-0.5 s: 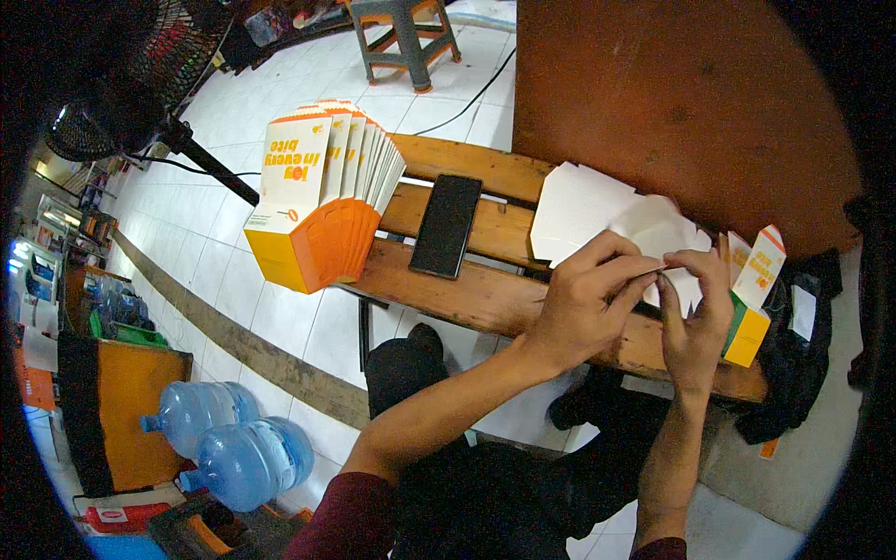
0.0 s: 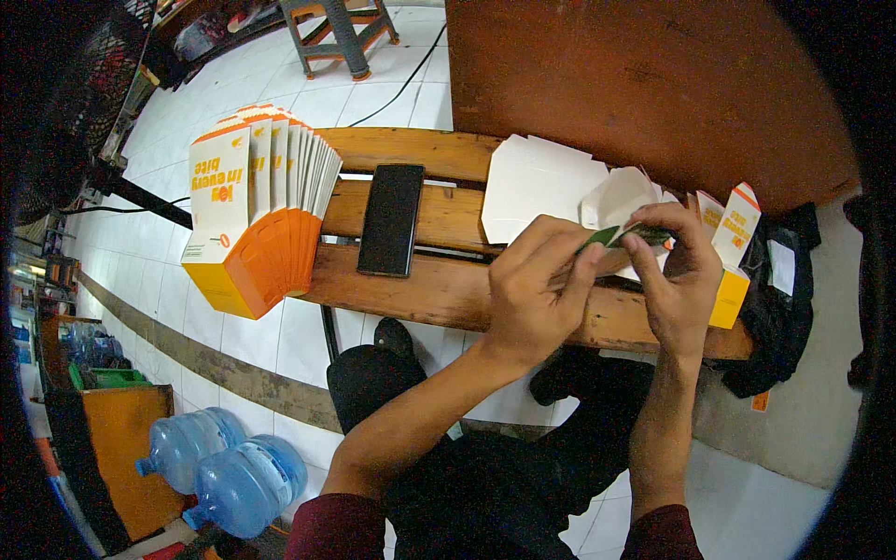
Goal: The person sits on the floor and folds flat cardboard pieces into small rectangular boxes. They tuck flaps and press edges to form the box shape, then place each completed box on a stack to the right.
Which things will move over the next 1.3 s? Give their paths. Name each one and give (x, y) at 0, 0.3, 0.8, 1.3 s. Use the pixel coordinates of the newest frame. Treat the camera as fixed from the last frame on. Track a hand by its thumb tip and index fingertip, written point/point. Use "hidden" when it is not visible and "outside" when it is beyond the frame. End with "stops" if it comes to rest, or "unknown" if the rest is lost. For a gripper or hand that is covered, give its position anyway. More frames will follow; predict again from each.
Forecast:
partly folded white, orange and green cardboard box: (623, 221) (615, 220) (646, 222) (619, 209)
left hand: (592, 247)/(590, 237) (571, 230)/(561, 216) (582, 266)/(603, 238) (563, 284)/(591, 255)
right hand: (629, 240)/(637, 219) (624, 247)/(626, 231) (602, 278)/(610, 271) (591, 286)/(592, 271)

